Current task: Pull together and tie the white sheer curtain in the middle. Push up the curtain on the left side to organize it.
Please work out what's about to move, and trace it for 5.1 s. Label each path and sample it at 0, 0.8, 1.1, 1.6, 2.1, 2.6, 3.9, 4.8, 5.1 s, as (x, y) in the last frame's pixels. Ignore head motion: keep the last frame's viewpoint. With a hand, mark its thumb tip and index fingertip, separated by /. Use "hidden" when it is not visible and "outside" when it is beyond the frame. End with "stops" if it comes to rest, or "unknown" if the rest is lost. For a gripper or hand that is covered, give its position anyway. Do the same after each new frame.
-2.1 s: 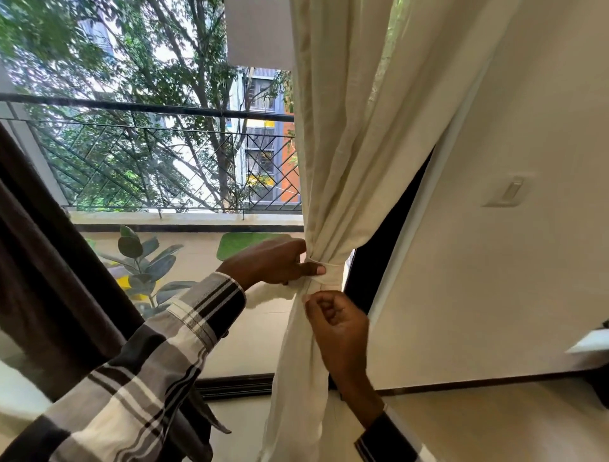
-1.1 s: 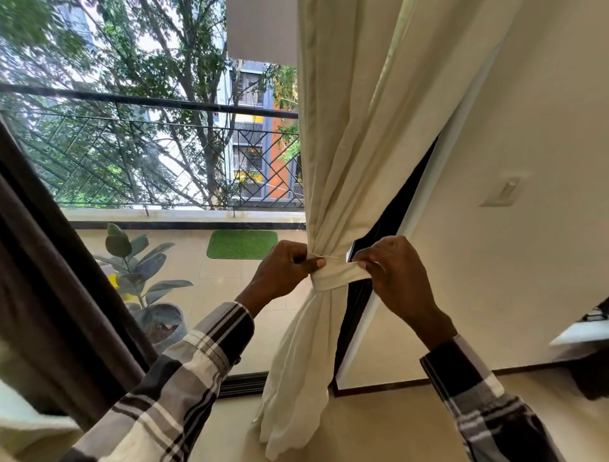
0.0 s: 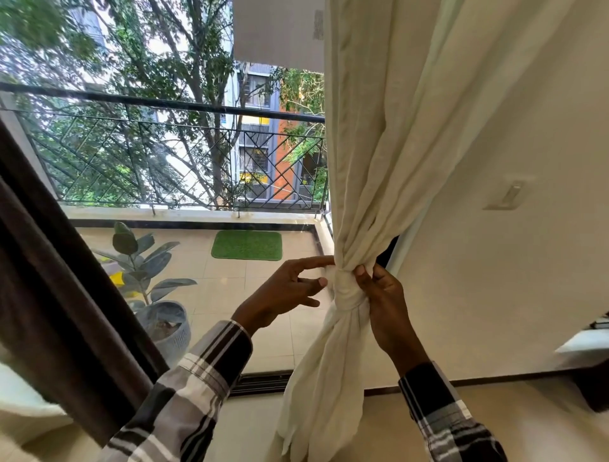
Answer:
white sheer curtain: (376, 186) (365, 163) outside stops
white fabric tieback: (347, 290) (332, 272) (312, 254) hidden hidden hidden hidden hidden hidden
left hand: (329, 281)/(337, 260) (320, 240)/(324, 239) (289, 142)/(286, 112) outside unknown
right hand: (359, 268)/(351, 256) (354, 233)/(376, 215) (298, 134)/(329, 97) outside unknown

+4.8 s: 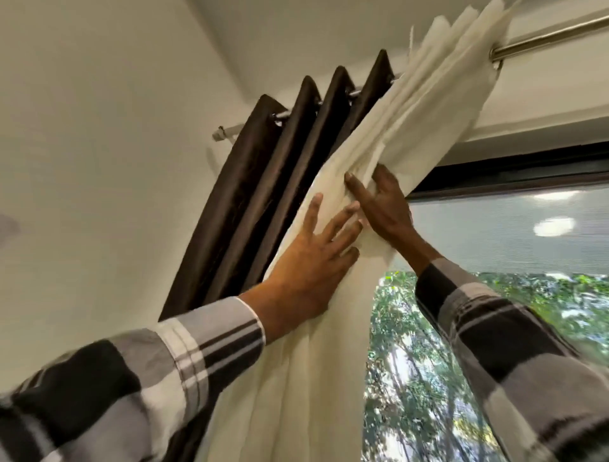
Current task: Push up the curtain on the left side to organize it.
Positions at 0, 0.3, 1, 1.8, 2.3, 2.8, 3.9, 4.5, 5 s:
white sheer curtain: (352, 238) (301, 250) (193, 245) (152, 268) (144, 288) (144, 288) hidden hidden hidden
dark brown curtain: (262, 210) (171, 241) (98, 226) (69, 256) (105, 241) hidden hidden hidden hidden
left hand: (332, 282)/(356, 241) (317, 276)/(309, 238) (208, 287)/(207, 231) (176, 300)/(175, 262) (219, 329)/(223, 292) outside unknown
right hand: (350, 171)/(359, 162) (295, 183)/(311, 169) (198, 196)/(213, 183) (151, 250)/(168, 235) (196, 322)/(207, 286) unknown

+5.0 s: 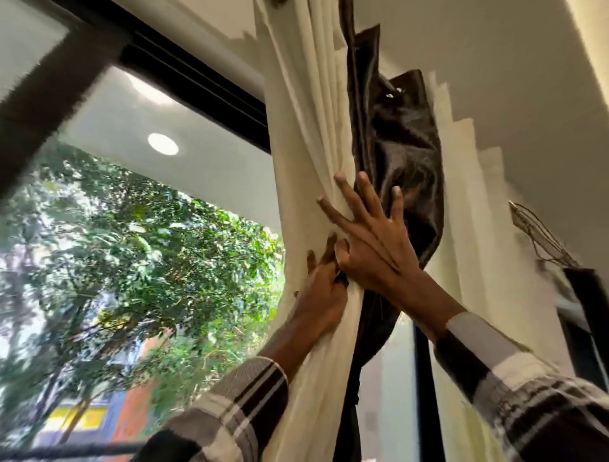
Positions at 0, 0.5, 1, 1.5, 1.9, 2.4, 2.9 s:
white sheer curtain: (481, 257) (554, 287) (572, 367) (588, 373) (584, 380) (591, 392) (591, 263)
white sheer curtain: (319, 229) (451, 270) (500, 305) (533, 308) (530, 316) (529, 319) (545, 331)
dark brown curtain: (400, 205) (492, 249) (537, 288) (564, 296) (562, 304) (571, 305) (590, 319)
left hand: (339, 273)/(346, 244) (474, 306)/(457, 287) (512, 324)/(508, 307) (548, 338)/(542, 322) (535, 337)/(532, 321) (539, 346)/(526, 325) (530, 347)/(501, 316)
right hand: (338, 242)/(321, 197) (458, 289)/(447, 265) (508, 311)/(497, 287) (543, 327)/(531, 309) (533, 326)/(522, 308) (536, 332)/(524, 312) (516, 326)/(506, 305)

